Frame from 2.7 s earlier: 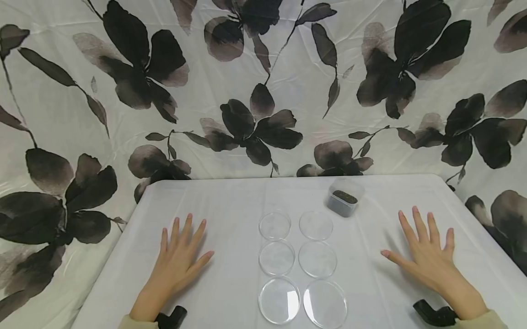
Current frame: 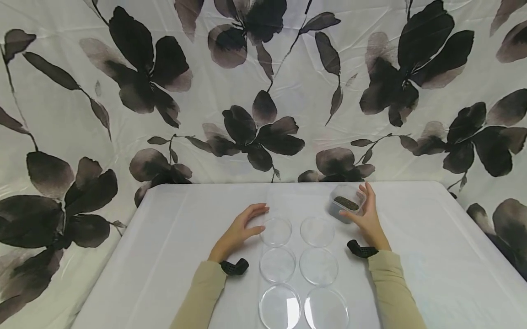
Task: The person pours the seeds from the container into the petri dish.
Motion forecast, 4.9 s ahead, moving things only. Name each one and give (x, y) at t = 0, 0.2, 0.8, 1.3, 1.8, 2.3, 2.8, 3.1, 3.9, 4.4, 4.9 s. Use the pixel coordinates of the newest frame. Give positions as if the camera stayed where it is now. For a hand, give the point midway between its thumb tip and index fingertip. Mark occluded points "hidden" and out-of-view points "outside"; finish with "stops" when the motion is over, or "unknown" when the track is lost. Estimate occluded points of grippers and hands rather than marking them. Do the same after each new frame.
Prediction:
clear plastic seed container: (347, 204) (347, 204) (343, 201) (331, 194) (316, 194) (301, 198) (290, 204) (288, 207) (287, 210) stops
left hand: (258, 215) (257, 220) (258, 225) stops
right hand: (346, 194) (342, 197) (337, 195) (324, 192) (309, 191) (292, 195) (285, 202) (282, 206) (281, 209) stops

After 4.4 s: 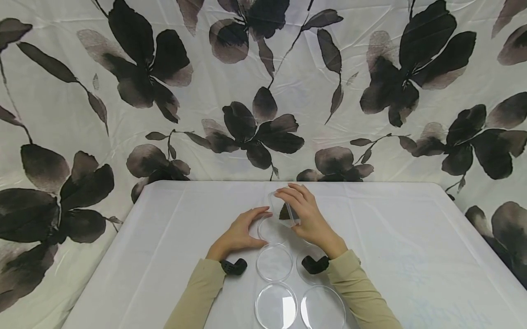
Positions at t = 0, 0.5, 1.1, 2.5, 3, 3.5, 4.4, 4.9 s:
clear plastic seed container: (286, 208) (285, 210) (284, 210) (284, 210) (284, 210) (287, 207) (316, 194) (338, 194)
right hand: (280, 207) (280, 208) (280, 208) (283, 207) (281, 208) (283, 204) (311, 192) (333, 190)

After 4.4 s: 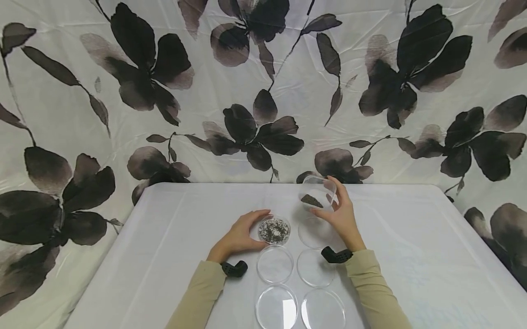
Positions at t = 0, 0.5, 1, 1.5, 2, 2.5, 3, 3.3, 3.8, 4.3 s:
clear plastic seed container: (317, 196) (338, 195) (342, 203) stops
right hand: (312, 193) (333, 191) (342, 197) (345, 199) (356, 201) (334, 208) (312, 220) (313, 227) (309, 230) (302, 226)

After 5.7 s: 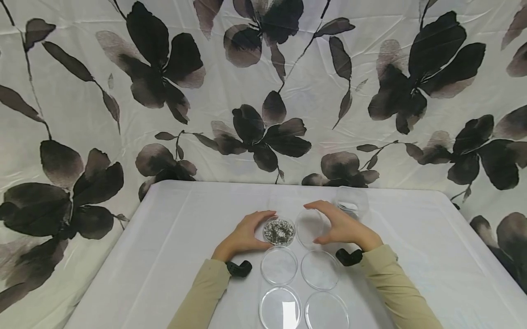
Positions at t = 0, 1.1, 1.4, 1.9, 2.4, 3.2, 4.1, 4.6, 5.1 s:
small clear petri dish lid: (311, 228) (293, 221) (280, 225) (278, 229) stops
left hand: (266, 228) (265, 226) (264, 225) (264, 224) (266, 224) (258, 225) (258, 263) (261, 262) (264, 261)
right hand: (302, 223) (277, 219) (270, 222) (263, 230) (264, 233) (280, 211) (356, 187) (352, 201) (347, 201)

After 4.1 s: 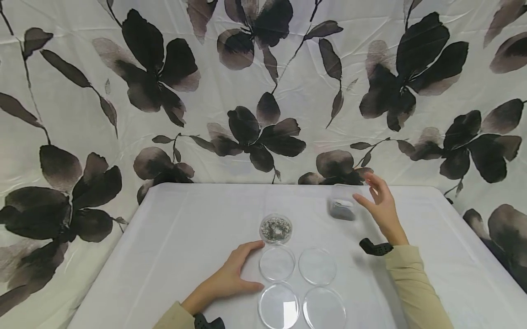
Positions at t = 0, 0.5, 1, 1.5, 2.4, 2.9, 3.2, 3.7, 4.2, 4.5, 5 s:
clear plastic seed container: (344, 203) (344, 203) (345, 203) (343, 197) (316, 206) (300, 221) (295, 226) (292, 228) stops
right hand: (350, 184) (347, 199) (342, 198) (338, 194) (311, 204) (296, 217) (290, 222) (289, 226) stops

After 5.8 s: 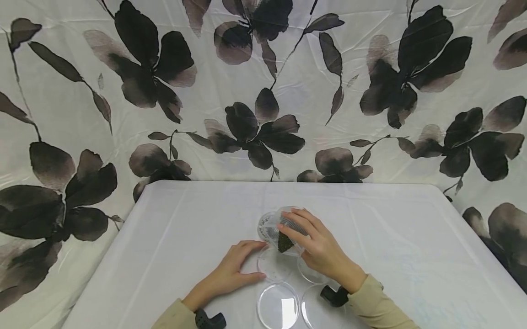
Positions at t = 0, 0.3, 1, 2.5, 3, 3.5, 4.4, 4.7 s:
clear plastic seed container: (287, 232) (287, 232) (287, 232) (289, 230) (296, 227) (307, 214) (338, 209) (343, 211)
right hand: (288, 230) (286, 230) (288, 230) (289, 228) (292, 220) (303, 212) (336, 203) (340, 205)

